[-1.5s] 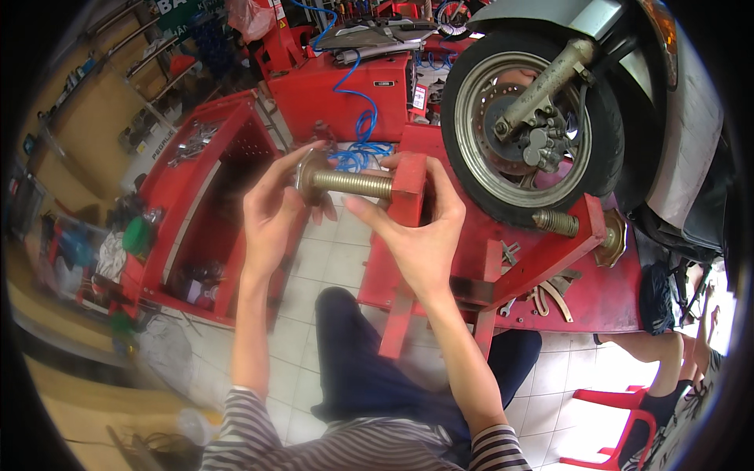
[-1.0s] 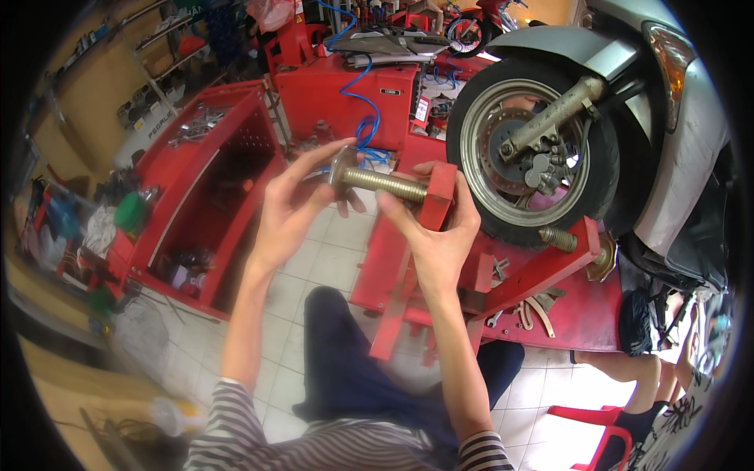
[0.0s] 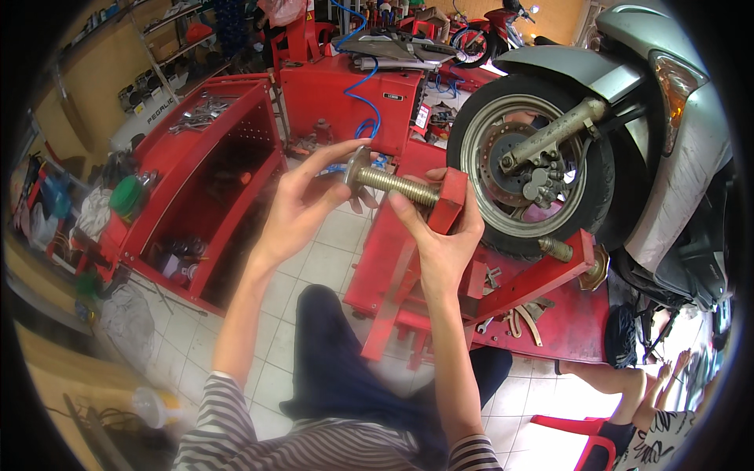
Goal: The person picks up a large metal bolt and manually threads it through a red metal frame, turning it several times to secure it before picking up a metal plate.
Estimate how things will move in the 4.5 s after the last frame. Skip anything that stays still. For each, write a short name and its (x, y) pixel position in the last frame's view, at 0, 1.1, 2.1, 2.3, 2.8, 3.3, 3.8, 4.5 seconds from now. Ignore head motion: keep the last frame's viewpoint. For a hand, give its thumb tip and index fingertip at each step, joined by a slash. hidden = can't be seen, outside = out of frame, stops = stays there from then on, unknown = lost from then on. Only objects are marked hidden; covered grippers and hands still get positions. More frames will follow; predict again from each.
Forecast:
large threaded metal bolt with disc head: (384, 181) (383, 185) (382, 184) (385, 184) (389, 184) (390, 185) (358, 192) (402, 189)
left hand: (356, 189)/(364, 142) (355, 205)/(362, 146) (353, 191)/(362, 147) (357, 192)/(365, 142) (360, 194)/(368, 145) (379, 218)/(384, 142) (342, 153)/(348, 165) (393, 157)/(382, 153)
right hand: (393, 196)/(424, 177) (404, 188)/(426, 181) (395, 197)/(422, 175) (396, 196)/(423, 173) (408, 198)/(432, 181) (418, 207)/(444, 186) (425, 220)/(464, 187) (412, 224)/(459, 183)

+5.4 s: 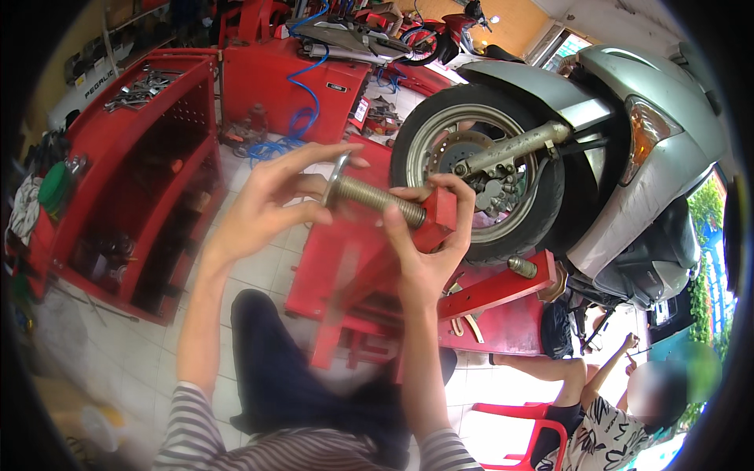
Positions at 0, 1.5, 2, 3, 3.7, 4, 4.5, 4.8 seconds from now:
large threaded metal bolt with disc head: (365, 194) (363, 196) (357, 197) (330, 188) (321, 184) stops
left hand: (330, 215)/(351, 148) (338, 227)/(345, 134) (328, 219)/(339, 146) (307, 207)/(312, 138) (290, 165)/(314, 167) (297, 167)/(300, 156) (309, 216)/(305, 154) (303, 222)/(303, 149)
right hand: (379, 207)/(434, 178) (367, 205)/(434, 177) (364, 206)/(431, 180) (365, 210)/(429, 178) (356, 204)/(423, 173) (359, 203)/(420, 176) (358, 205)/(417, 178) (363, 209)/(419, 178)

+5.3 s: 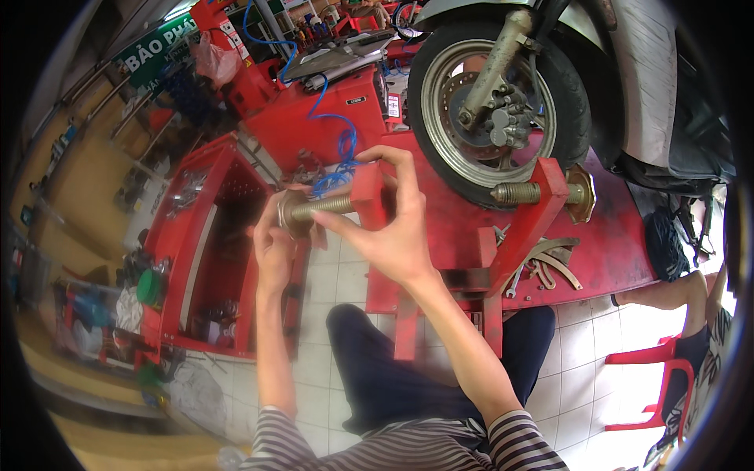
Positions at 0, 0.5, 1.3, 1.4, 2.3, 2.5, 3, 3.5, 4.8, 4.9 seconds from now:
large threaded metal bolt with disc head: (316, 208) (316, 205) (319, 211) (320, 205) (316, 201) (323, 201) (319, 201) (319, 201) (304, 202) (301, 204)
left hand: (277, 226)/(302, 187) (282, 222)/(305, 183) (290, 226)/(312, 195) (298, 227)/(303, 182) (282, 230)/(267, 147) (306, 238)/(304, 190) (301, 220)/(303, 179) (310, 226)/(298, 176) (282, 209)/(289, 171) (239, 211)/(252, 177)
right hand: (325, 216)/(361, 158) (329, 210)/(362, 160) (324, 206)/(359, 168) (326, 204)/(359, 168) (330, 197)/(353, 166) (331, 204)/(353, 171) (332, 207)/(354, 178) (329, 204)/(353, 175) (320, 210)/(348, 176) (318, 212)/(350, 176)

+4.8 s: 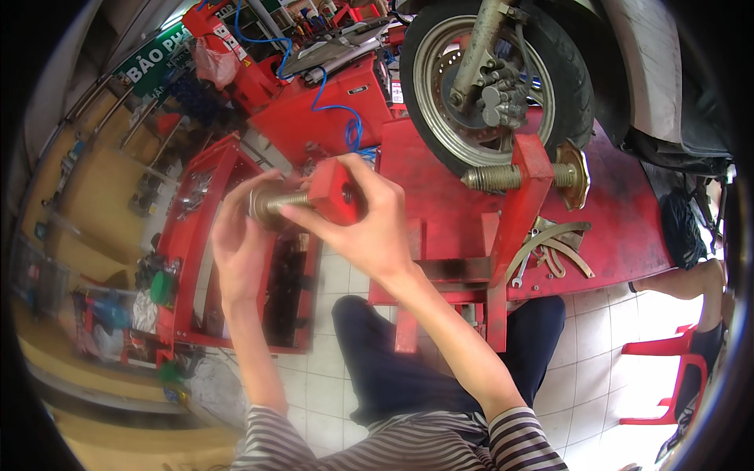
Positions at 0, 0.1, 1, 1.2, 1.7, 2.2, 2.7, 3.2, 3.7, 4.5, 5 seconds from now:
large threaded metal bolt with disc head: (280, 203) (279, 204) (296, 200) (288, 204) (279, 209) (308, 196) (297, 203) (299, 201) (294, 203) (314, 193) (311, 194)
left hand: (257, 211)/(265, 173) (220, 217)/(231, 182) (229, 203)/(262, 182) (263, 212)/(267, 184) (219, 216)/(241, 193) (250, 188)/(272, 182) (265, 197)/(284, 177) (274, 211)/(278, 195) (236, 221)/(203, 195) (263, 185)/(283, 171) (269, 183)/(291, 172)
right hand: (292, 210)/(319, 173) (291, 212)/(321, 173) (308, 212)/(332, 175) (297, 217)/(334, 174) (304, 212)/(339, 174) (307, 214)/(341, 173) (313, 227)/(338, 176) (310, 226)/(338, 176) (300, 225)/(336, 174) (311, 219)/(341, 177) (304, 217)/(341, 176)

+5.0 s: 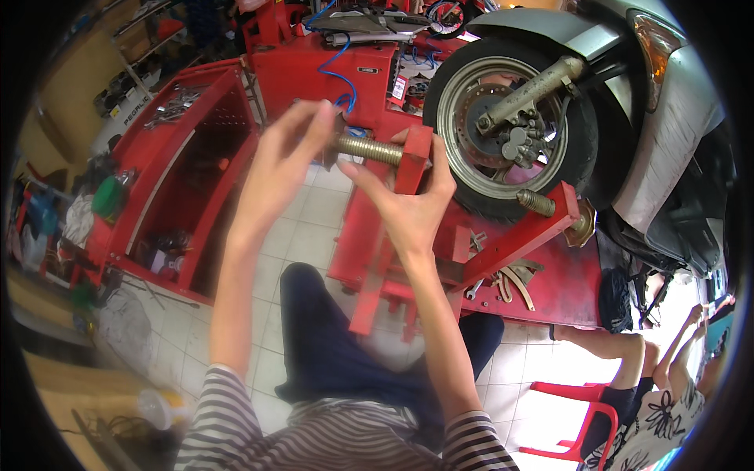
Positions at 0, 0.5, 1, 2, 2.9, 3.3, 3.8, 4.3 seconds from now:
large threaded metal bolt with disc head: (358, 146) (364, 148) (367, 151) (363, 147) (384, 153) (356, 146) stops
left hand: (325, 116)/(342, 116) (332, 132)/(350, 114) (356, 179)/(361, 130) (329, 129)/(336, 119) (347, 147)/(361, 132) (342, 175)/(339, 157) (322, 159)/(311, 147) (317, 138)/(341, 131)
right hand: (346, 166)/(393, 143) (356, 167)/(385, 147) (372, 174)/(387, 154) (374, 172)/(396, 166) (385, 171)/(410, 167) (386, 178)/(408, 167) (382, 171)/(405, 171) (379, 166)/(400, 179)

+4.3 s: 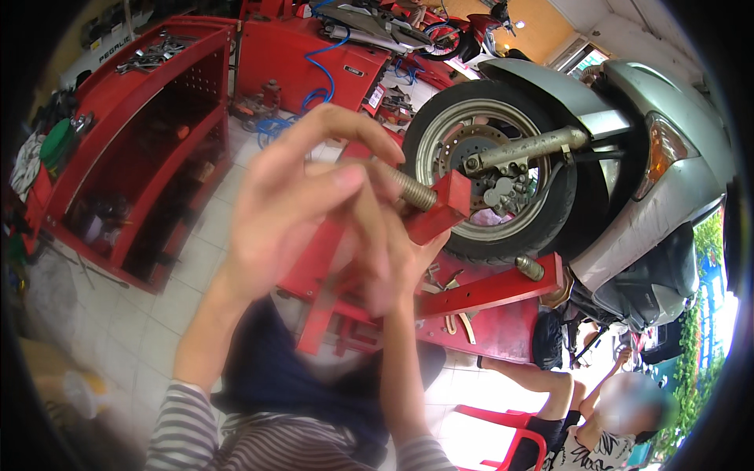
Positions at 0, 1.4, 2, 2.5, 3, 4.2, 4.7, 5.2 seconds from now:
large threaded metal bolt with disc head: (401, 185) (417, 193) (403, 187) (387, 182) (387, 183) (422, 197) (408, 190) (409, 192)
left hand: (361, 161)/(382, 156) (377, 167)/(391, 163) (343, 118)/(373, 139) (340, 154)/(363, 167) (314, 158)/(334, 163) (331, 185)/(347, 159) (338, 141)/(362, 120) (358, 162)/(380, 143)
right hand: (381, 193)/(397, 210) (367, 194)/(384, 174) (366, 192)/(382, 175) (365, 193)/(381, 172) (364, 193)/(381, 175) (362, 195)/(381, 176) (366, 198)/(384, 177) (365, 201)/(379, 199)

